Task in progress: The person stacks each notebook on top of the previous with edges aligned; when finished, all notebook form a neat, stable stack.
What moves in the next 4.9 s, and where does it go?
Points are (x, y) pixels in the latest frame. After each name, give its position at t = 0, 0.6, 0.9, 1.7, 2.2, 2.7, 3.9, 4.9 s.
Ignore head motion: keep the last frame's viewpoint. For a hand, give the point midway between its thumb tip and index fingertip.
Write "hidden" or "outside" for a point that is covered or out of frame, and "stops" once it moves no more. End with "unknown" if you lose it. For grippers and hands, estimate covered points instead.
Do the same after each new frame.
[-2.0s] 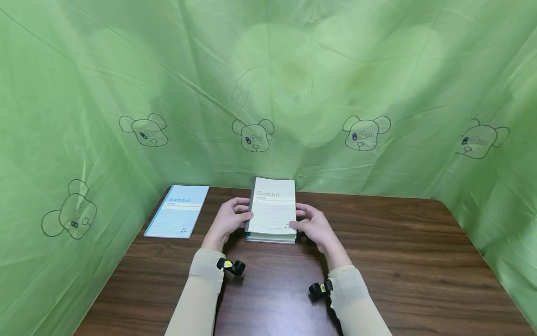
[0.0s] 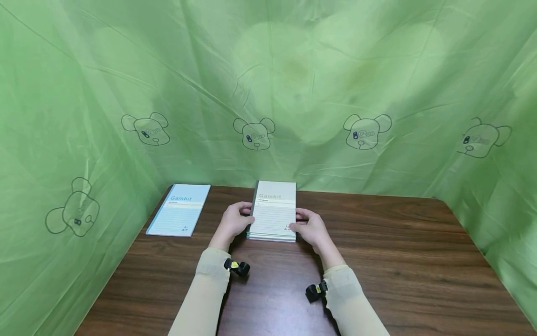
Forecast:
light blue Gambit notebook: (179, 209) (179, 209) (179, 209) (183, 209) (205, 216) (207, 218) (212, 211) (269, 194)
left hand: (251, 213) (241, 203) (212, 200) (162, 214) (184, 220) (181, 219) (187, 213) (244, 197)
right hand: (292, 219) (272, 209) (243, 208) (215, 220) (217, 225) (214, 227) (230, 221) (289, 208)

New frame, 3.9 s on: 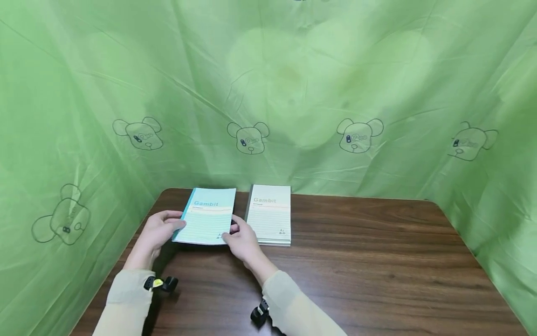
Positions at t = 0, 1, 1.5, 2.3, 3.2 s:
light blue Gambit notebook: (206, 216) (263, 198) (270, 202) (269, 208) (268, 210)
left hand: (181, 218) (238, 201) (246, 206) (246, 213) (245, 217)
right hand: (224, 226) (284, 212) (290, 214) (288, 219) (287, 222)

